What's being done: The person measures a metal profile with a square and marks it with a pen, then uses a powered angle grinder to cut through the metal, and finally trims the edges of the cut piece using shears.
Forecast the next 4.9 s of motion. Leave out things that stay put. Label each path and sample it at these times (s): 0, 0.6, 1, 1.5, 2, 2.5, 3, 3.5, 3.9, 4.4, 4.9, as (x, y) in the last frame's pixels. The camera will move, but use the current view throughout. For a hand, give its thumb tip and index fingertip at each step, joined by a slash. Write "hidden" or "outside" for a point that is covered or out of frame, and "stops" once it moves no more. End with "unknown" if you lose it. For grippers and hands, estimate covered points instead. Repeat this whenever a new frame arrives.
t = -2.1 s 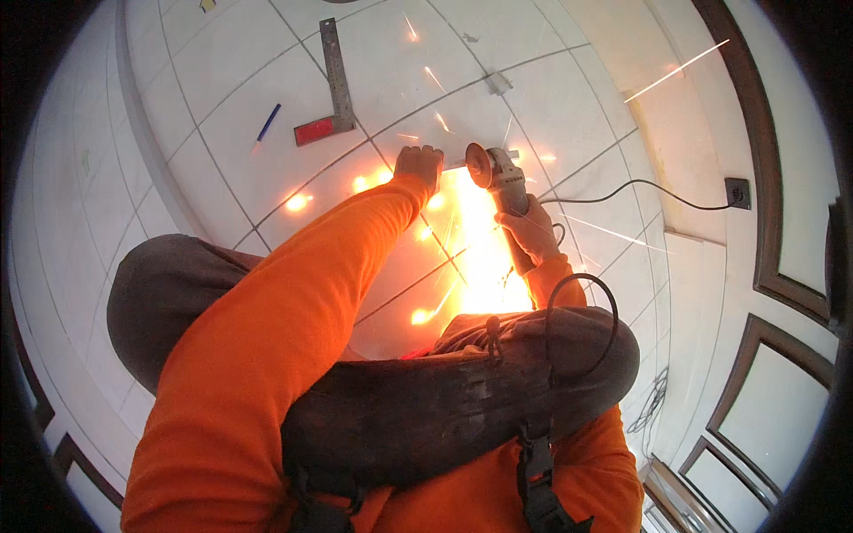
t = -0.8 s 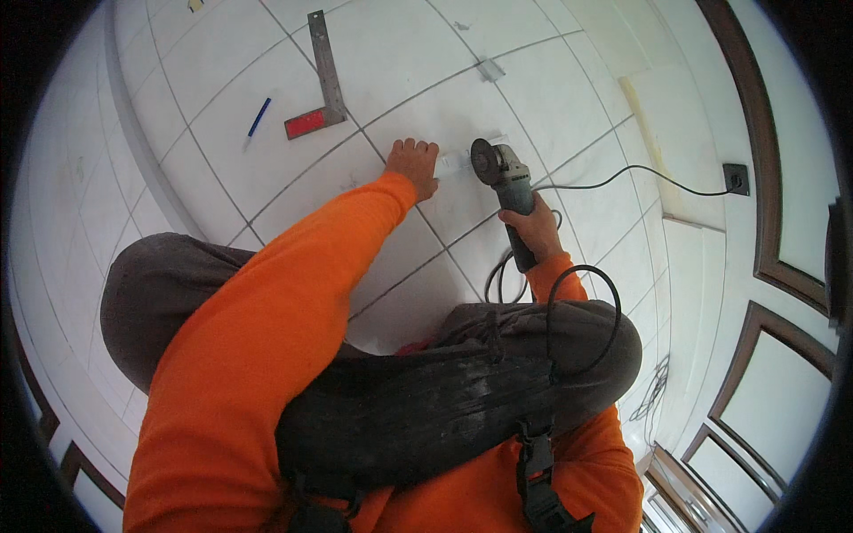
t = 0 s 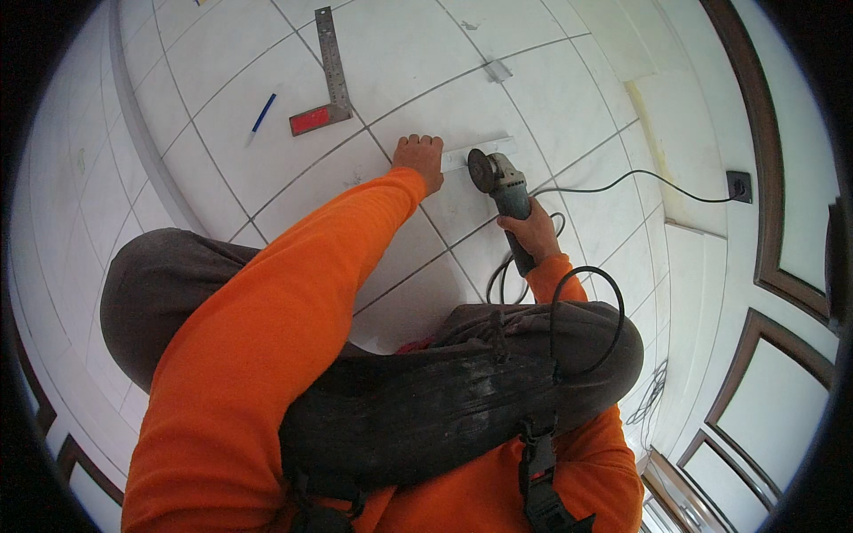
right hand: (502, 222)/(520, 207) (501, 220)/(516, 205) (502, 218)/(514, 203) (501, 215)/(513, 200) (499, 208)/(509, 194) (498, 205)/(509, 190) (502, 205)/(518, 191) (505, 216)/(523, 202) stops

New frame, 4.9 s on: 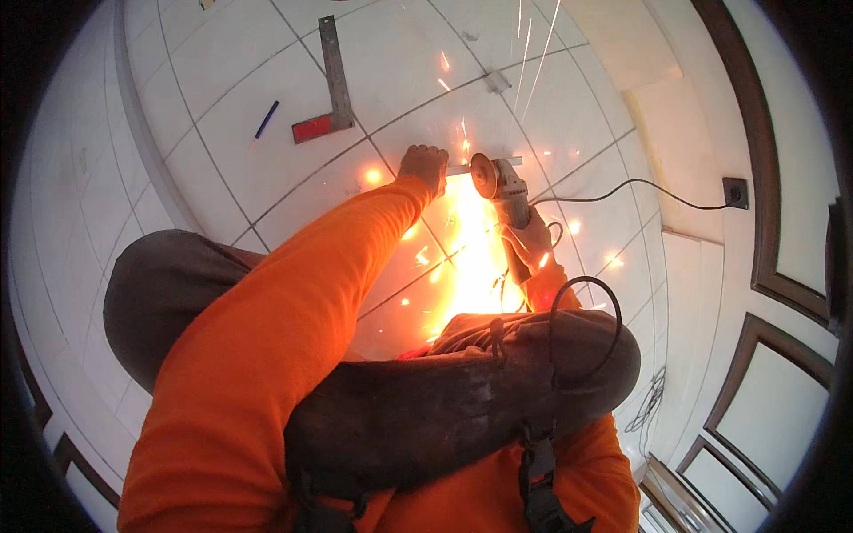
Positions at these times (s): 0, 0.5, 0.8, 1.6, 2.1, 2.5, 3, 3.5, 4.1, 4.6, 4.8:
corded angle grinder: (512, 205) (511, 202) (511, 205) (617, 193) (612, 216) (594, 217) (584, 222) (559, 221) (530, 222) (513, 223) (516, 223)
longer silver metal profile: (454, 169) (453, 167) (451, 167) (423, 158) (423, 158) (413, 145) (398, 177) (399, 178) (408, 173) stops
left hand: (438, 175)/(438, 165) (440, 175)/(436, 161) (439, 175)/(431, 163) (383, 76)/(389, 70) (407, 148)/(420, 147) (389, 134)/(397, 118) (375, 188)/(385, 163) (380, 180)/(397, 163) (384, 173)/(394, 159) (392, 177)/(401, 164) (393, 180)/(406, 164)
right hand: (500, 226)/(515, 209) (496, 223)/(509, 208) (498, 226)/(517, 211) (596, 210)/(601, 201) (591, 234)/(595, 226) (573, 236)/(579, 227) (566, 242)/(573, 230) (548, 244)/(556, 229) (525, 249)/(535, 221) (513, 252)/(524, 222) (515, 252)/(529, 217)

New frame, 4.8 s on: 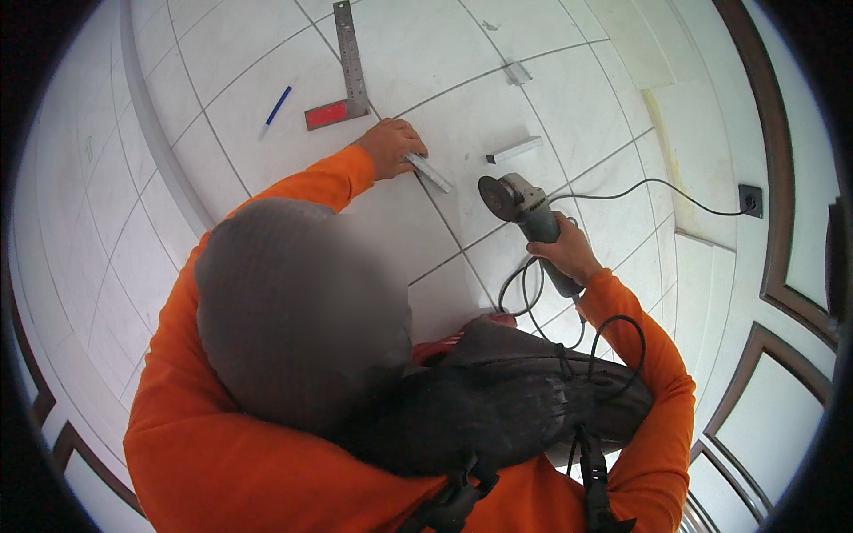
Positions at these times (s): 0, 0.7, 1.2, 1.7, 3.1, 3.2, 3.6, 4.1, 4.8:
corded angle grinder: (537, 223) (584, 197) (584, 160) (587, 164) (589, 182) stops
red-handled metal shears: hidden hidden hidden outside outside outside outside hidden (757, 184)
left hand: (409, 170)/(424, 155) (355, 231)/(362, 210) (336, 267)/(336, 260) (341, 231)/(337, 234) outside outside outside unknown
right hand: (532, 250)/(547, 214) (568, 208)/(565, 213) (585, 163)/(566, 174) (584, 174)/(575, 181) (612, 203)/(621, 198) (621, 194)/(633, 185) (628, 206)/(640, 191) (690, 107)/(699, 79) (780, 175)/(769, 174)

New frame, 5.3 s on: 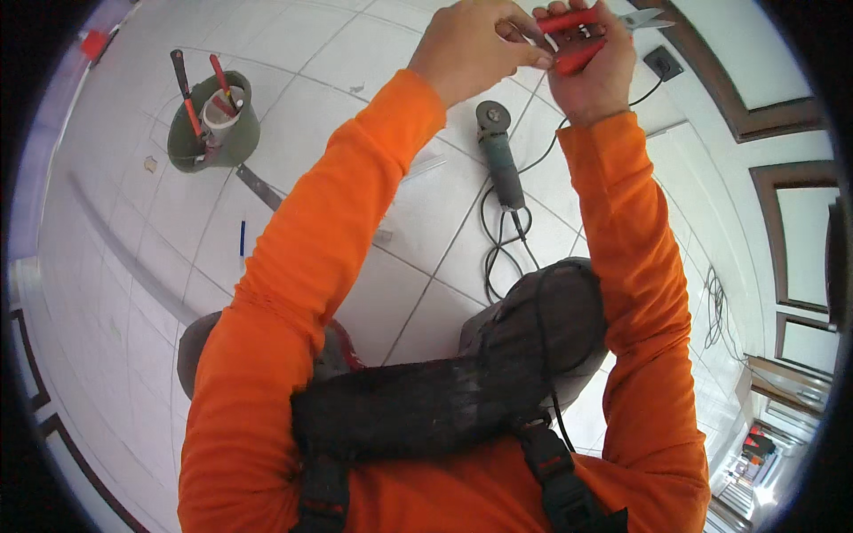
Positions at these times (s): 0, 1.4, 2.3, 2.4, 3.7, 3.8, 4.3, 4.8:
longer silver metal profile: (382, 235) (348, 48) outside outside outside outside outside outside
red-handled metal shears: (594, 31) (484, 33) (466, 6) (468, 7) (448, 14) (454, 14) stops
left hand: (549, 51)/(527, 37) (341, 39)/(350, 45) outside outside outside outside outside outside
right hand: (600, 3)/(578, 5) (462, 50)/(460, 62) (439, 40)/(430, 45) (440, 39)/(433, 44) (423, 47)/(412, 55) (426, 47)/(418, 58) (420, 44)/(422, 64) (417, 37)/(422, 64)

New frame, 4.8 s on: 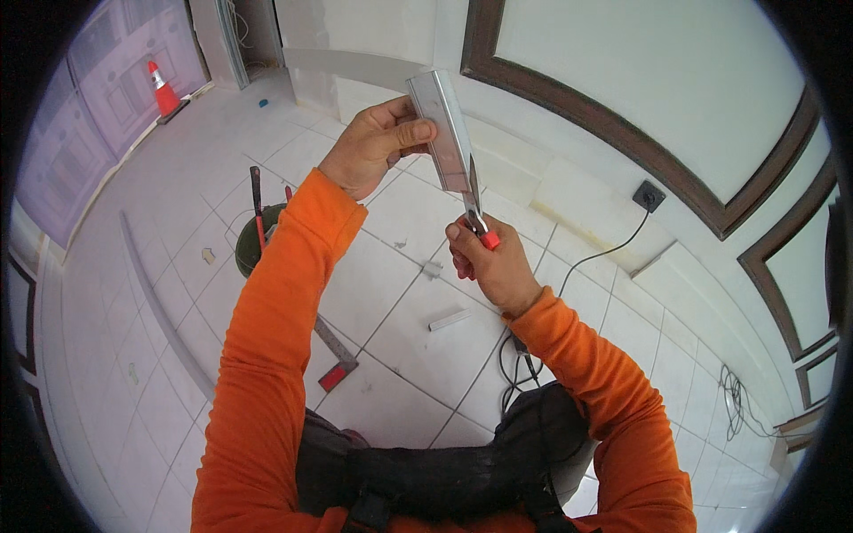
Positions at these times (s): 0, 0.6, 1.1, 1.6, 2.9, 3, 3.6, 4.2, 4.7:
left hand: (429, 126)/(443, 112) (424, 118)/(439, 110) (433, 111)/(444, 104) (445, 127)/(446, 108) stops
right hand: (453, 228)/(455, 245) (450, 230)/(445, 229) (460, 231)/(463, 233) (460, 235)/(457, 233) stops

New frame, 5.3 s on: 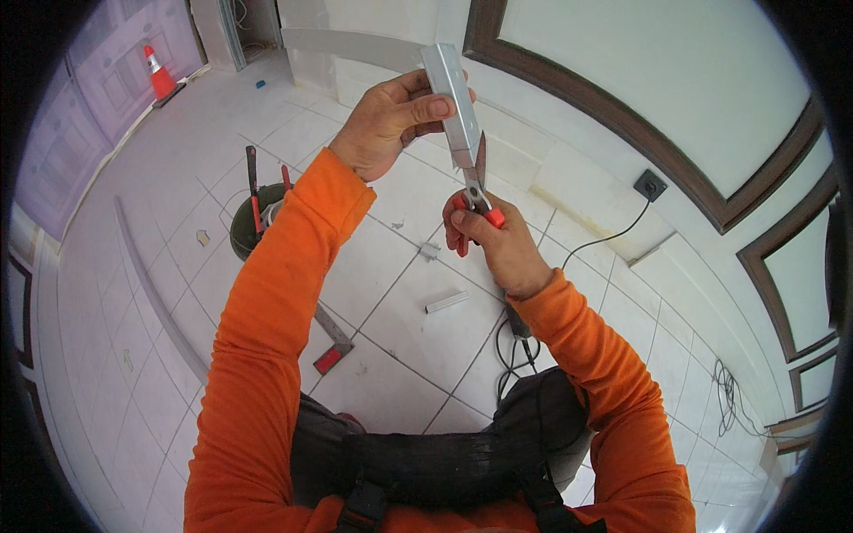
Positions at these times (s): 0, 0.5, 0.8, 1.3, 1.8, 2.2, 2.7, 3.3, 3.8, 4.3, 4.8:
longer silver metal profile: (452, 105) (454, 105) (454, 103) (454, 101) (462, 111) (464, 112) (433, 81) (426, 77) (457, 96) (460, 92) (459, 89)
red-handled metal shears: (477, 199) (476, 206) (476, 206) (478, 207) (472, 206) (479, 206) (469, 203) (474, 195) (490, 187) stops
left hand: (449, 105)/(457, 81) (451, 112)/(459, 76) (455, 114)/(461, 76) (453, 118)/(460, 70) (459, 131)/(468, 79) (465, 125)/(471, 81) (422, 71)/(437, 62) (411, 63)/(428, 62) (446, 85)/(456, 82) (449, 83)/(460, 76) (448, 83)/(460, 74)
right hand: (457, 217)/(451, 222) (453, 214)/(451, 229) (452, 212)/(450, 230) (447, 209)/(448, 230) (445, 209)/(443, 219) (450, 207)/(451, 227) (449, 227)/(449, 216) (456, 209)/(454, 212) (466, 200)/(460, 195) (468, 197)/(467, 210) (465, 197)/(469, 218)

